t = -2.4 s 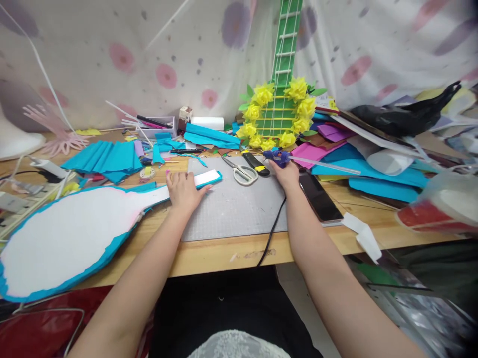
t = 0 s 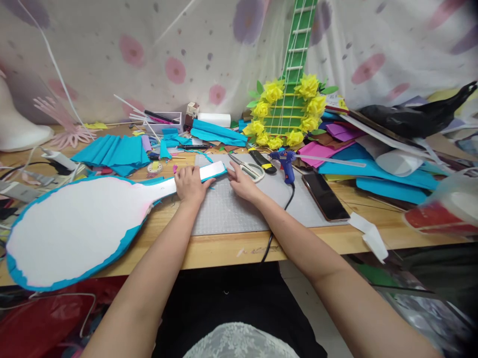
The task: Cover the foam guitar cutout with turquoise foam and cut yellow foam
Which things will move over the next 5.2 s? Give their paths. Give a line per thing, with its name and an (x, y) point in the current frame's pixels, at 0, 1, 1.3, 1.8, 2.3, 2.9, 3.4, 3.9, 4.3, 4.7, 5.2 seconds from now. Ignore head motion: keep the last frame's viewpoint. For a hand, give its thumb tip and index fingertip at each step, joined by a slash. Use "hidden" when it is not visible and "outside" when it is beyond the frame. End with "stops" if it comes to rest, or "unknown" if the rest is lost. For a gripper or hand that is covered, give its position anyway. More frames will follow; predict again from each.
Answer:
white guitar cutout with turquoise edging: (94, 219) (100, 220) (100, 220) (90, 231) stops
white-handled scissors: (249, 168) (249, 168) (246, 168) (244, 166) (231, 175) stops
right hand: (230, 185)/(226, 162) (251, 170)/(252, 158) (245, 172)/(250, 170) (243, 173)/(248, 166) (227, 182)/(239, 177) stops

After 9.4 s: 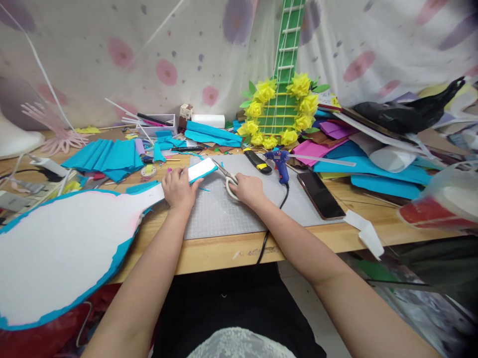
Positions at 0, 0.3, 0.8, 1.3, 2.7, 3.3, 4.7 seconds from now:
white guitar cutout with turquoise edging: (81, 241) (77, 232) (87, 197) (79, 201) (87, 216) (89, 220) (86, 227)
white-handled scissors: (228, 177) (244, 168) (242, 171) (251, 175) (251, 175) (247, 174) (228, 173)
left hand: (201, 179)/(189, 169) (201, 182)/(193, 168) (212, 185)/(209, 170) (213, 184)/(208, 170) (207, 186)/(201, 171) (206, 181)/(200, 170) (205, 178)/(196, 167)
right hand: (227, 182)/(237, 182) (244, 173)/(249, 174) (244, 170)/(242, 172) (236, 181)/(225, 171) unknown

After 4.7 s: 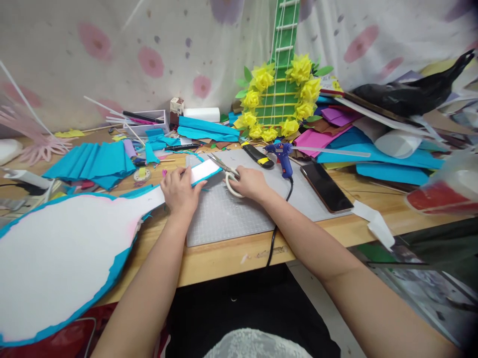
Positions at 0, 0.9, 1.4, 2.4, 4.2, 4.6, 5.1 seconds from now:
white guitar cutout with turquoise edging: (75, 247) (81, 243) (76, 249) (123, 174) (169, 210) (168, 214) (167, 214)
blue hot glue gun: (282, 152) (282, 152) (282, 152) (282, 152) (280, 151) (285, 138) (230, 169)
white-handled scissors: (228, 172) (245, 166) (245, 167) (245, 163) (259, 172) stops
left hand: (203, 179)/(193, 168) (202, 184)/(196, 173) (205, 187)/(194, 176) (231, 191)/(233, 173) (199, 165)/(185, 165) (185, 167)/(186, 167) (185, 167)/(184, 166)
right hand: (226, 179)/(236, 177) (246, 172)/(251, 173) (249, 171)/(250, 169) (248, 161)/(244, 162) (271, 159)/(279, 157) (274, 143)/(273, 144) (221, 175)/(229, 181)

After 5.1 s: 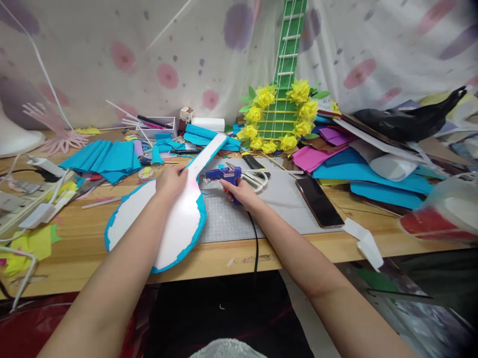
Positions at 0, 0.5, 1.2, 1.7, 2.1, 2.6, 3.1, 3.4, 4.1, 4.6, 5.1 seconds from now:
right hand: (219, 180)/(225, 186) (217, 180)/(222, 185) (217, 179)/(222, 180) (215, 184)/(219, 186) (215, 184)/(220, 181) (215, 183)/(220, 182) (216, 184)/(218, 179) (216, 183)/(221, 180) (215, 185)/(218, 180) stops

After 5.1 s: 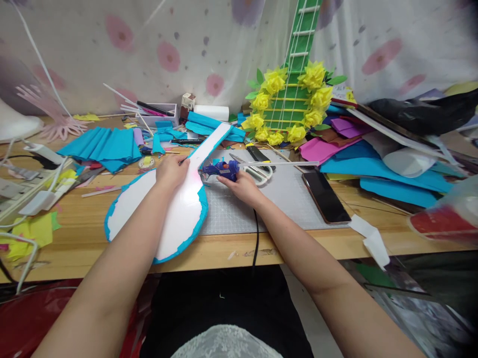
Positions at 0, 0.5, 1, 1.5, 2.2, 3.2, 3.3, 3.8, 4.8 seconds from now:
blue hot glue gun: (226, 170) (228, 169) (229, 170) (226, 170) (260, 151) (286, 157) stops
right hand: (216, 177)/(218, 172) (219, 176)/(221, 171) (221, 178)/(222, 173) (217, 178)/(220, 173) (252, 152)/(254, 157) (233, 179)/(239, 183) (211, 181)/(215, 184) (199, 172)/(203, 176) (199, 173)/(201, 175)

